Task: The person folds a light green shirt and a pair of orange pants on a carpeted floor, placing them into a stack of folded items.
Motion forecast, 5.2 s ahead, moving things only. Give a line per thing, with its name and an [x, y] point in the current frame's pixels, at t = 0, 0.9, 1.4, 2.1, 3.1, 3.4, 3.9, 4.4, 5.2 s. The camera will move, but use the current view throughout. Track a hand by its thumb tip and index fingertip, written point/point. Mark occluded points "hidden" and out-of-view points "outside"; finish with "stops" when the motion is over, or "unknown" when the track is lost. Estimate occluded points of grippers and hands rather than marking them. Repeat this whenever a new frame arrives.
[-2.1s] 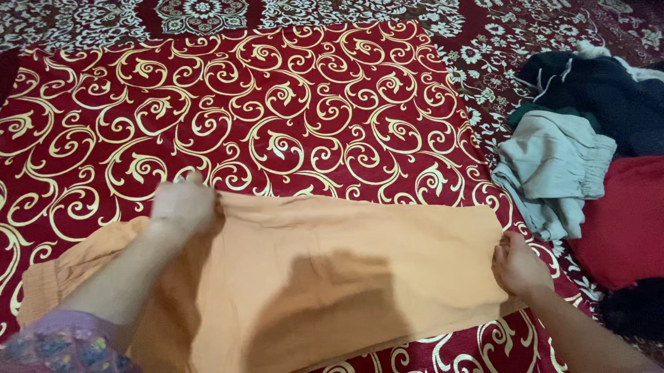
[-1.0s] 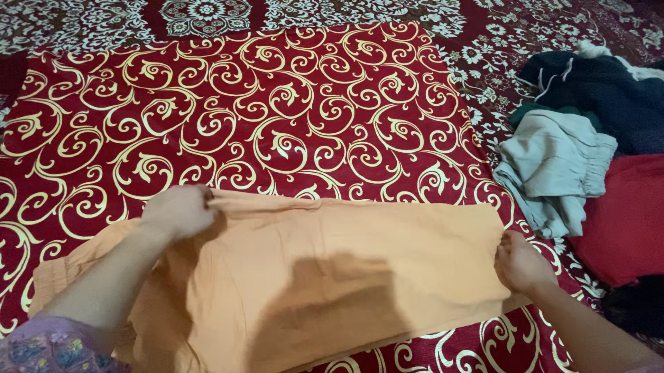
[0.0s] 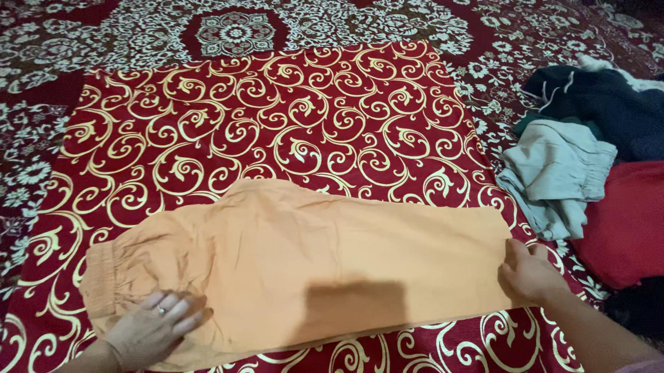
orange pants: [296, 269] [305, 272] [292, 271] [294, 271] [284, 257] [289, 256] [284, 276] [228, 273] [232, 285]
left hand: [182, 339]/[209, 306] [162, 326]/[165, 307] [84, 357]/[104, 337] [139, 371]/[154, 356] [290, 299]/[305, 264] [293, 297]/[304, 264] [250, 291]/[250, 261] [180, 247]/[218, 257] [155, 304]/[159, 285]
right hand: [505, 271]/[512, 248] [311, 344]/[296, 312] [321, 346]/[296, 318] [321, 344]/[308, 333] [484, 278]/[515, 261] [489, 275]/[503, 277] [425, 200]/[423, 199] [219, 281]/[222, 272] [317, 279]/[327, 247]

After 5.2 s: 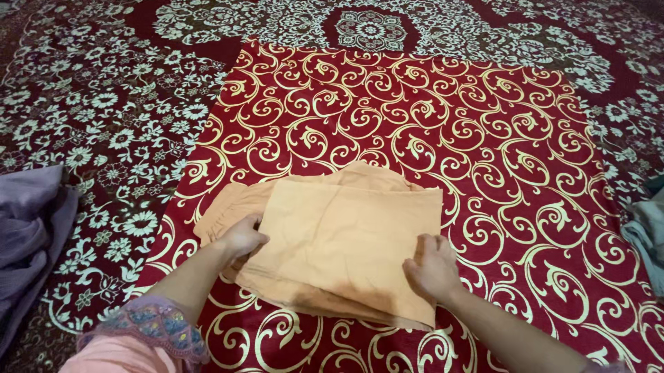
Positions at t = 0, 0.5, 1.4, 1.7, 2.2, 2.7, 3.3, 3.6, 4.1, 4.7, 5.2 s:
orange pants: [332, 243] [329, 240] [251, 223] [251, 228] [252, 235] [253, 232] [168, 226] outside outside outside outside
left hand: [268, 237]/[271, 224] [250, 244]/[249, 219] [200, 192]/[222, 202] [210, 216]/[212, 210] [220, 219]/[222, 220] [226, 224]/[215, 206] [138, 198]/[146, 173] outside outside outside outside
right hand: [411, 263]/[424, 238] [419, 260]/[439, 230] [211, 239]/[211, 202] [282, 250]/[284, 229] [295, 244]/[296, 248] [296, 248]/[299, 244] [239, 209]/[238, 190] [87, 222]/[95, 187] outside [76, 292]/[76, 291] [133, 252]/[136, 235]

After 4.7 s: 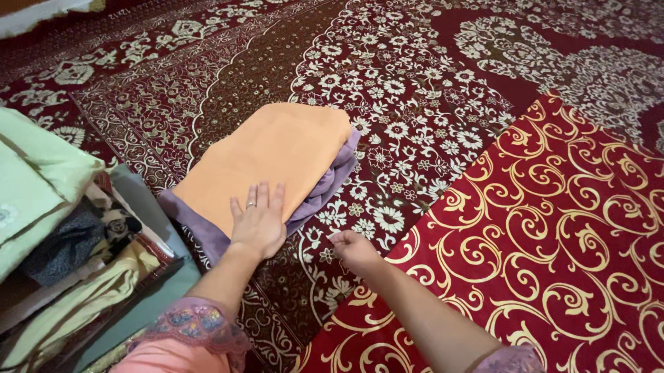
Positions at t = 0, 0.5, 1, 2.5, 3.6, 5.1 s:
left hand: [278, 222]/[276, 182] [308, 226]/[298, 174] [510, 245]/[534, 187] unknown
right hand: [335, 248]/[330, 243] [389, 250]/[393, 234] [599, 298]/[645, 254] unknown

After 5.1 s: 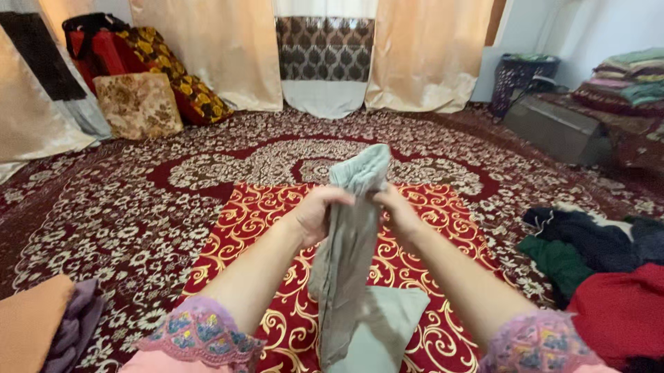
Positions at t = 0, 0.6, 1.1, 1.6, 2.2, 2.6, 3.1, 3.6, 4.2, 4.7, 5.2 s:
light green pants: [353, 264] [354, 255] [351, 249] [357, 249] [320, 221] [339, 249] [366, 283] [348, 277] [330, 312] [338, 316] [327, 307]
left hand: [351, 195]/[369, 181] [345, 183]/[360, 188] [351, 186]/[357, 178] [335, 144]/[333, 138] [271, 93]/[266, 93] [293, 175]/[261, 154] [325, 221]/[327, 219] [249, 201]/[246, 204] [250, 273]/[245, 275] [269, 280]/[263, 283] [238, 258]/[231, 264]
right hand: [372, 197]/[369, 179] [357, 207]/[359, 182] [364, 229]/[361, 209] [402, 188]/[403, 182] [362, 264]/[358, 264] [385, 176]/[376, 181] [369, 227]/[365, 219] [420, 264]/[417, 261] [407, 325]/[407, 309] [406, 332]/[406, 317] [422, 319]/[424, 325]

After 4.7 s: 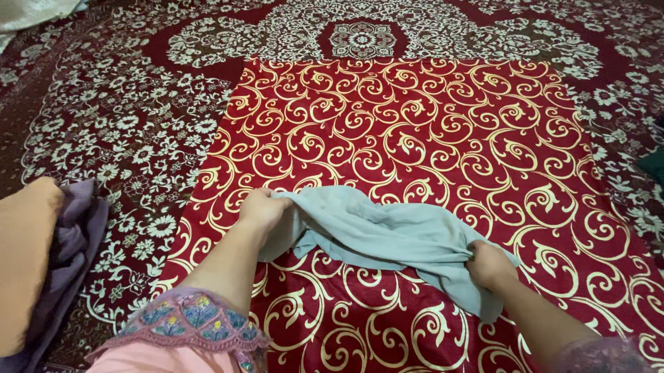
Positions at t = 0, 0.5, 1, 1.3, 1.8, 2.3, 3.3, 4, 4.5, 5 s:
light green pants: [379, 236] [366, 229] [393, 38] [410, 158] [395, 218] [401, 225] [387, 246] [388, 245] [389, 255] [378, 248]
left hand: [289, 201]/[281, 202] [244, 170]/[236, 178] outside [247, 178]/[245, 172] [255, 254]/[263, 252] [257, 262]/[259, 270] [298, 257]/[300, 246] [294, 262]/[295, 254] [277, 255]/[281, 243] [257, 240]/[247, 242]
right hand: [467, 265]/[469, 245] [499, 262]/[499, 265] [655, 61]/outside [615, 212]/[621, 200] [611, 288]/[592, 273] [642, 303]/[616, 281] [549, 275]/[564, 243] [592, 275]/[606, 272] [581, 304]/[589, 285] [439, 270]/[434, 250]

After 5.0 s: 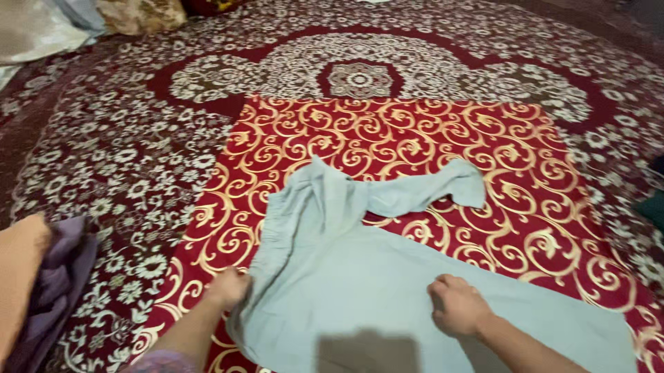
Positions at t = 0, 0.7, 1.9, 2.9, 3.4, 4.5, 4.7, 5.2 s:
light green pants: [373, 285] [369, 271] [364, 256] [378, 276] [392, 311] [394, 308] [388, 307] [396, 304]
left hand: [248, 276]/[237, 277] [249, 269]/[238, 267] [278, 217]/[256, 198] [220, 249]/[237, 239] [288, 312]/[292, 298] [297, 335]/[305, 326] [291, 353]/[292, 341] [332, 315]/[344, 300]
right hand: [438, 313]/[431, 290] [389, 319]/[378, 284] [410, 194]/[408, 169] [492, 201]/[491, 194] [498, 313]/[486, 294] [573, 320]/[565, 307] outside/[565, 363] [460, 318]/[436, 283]

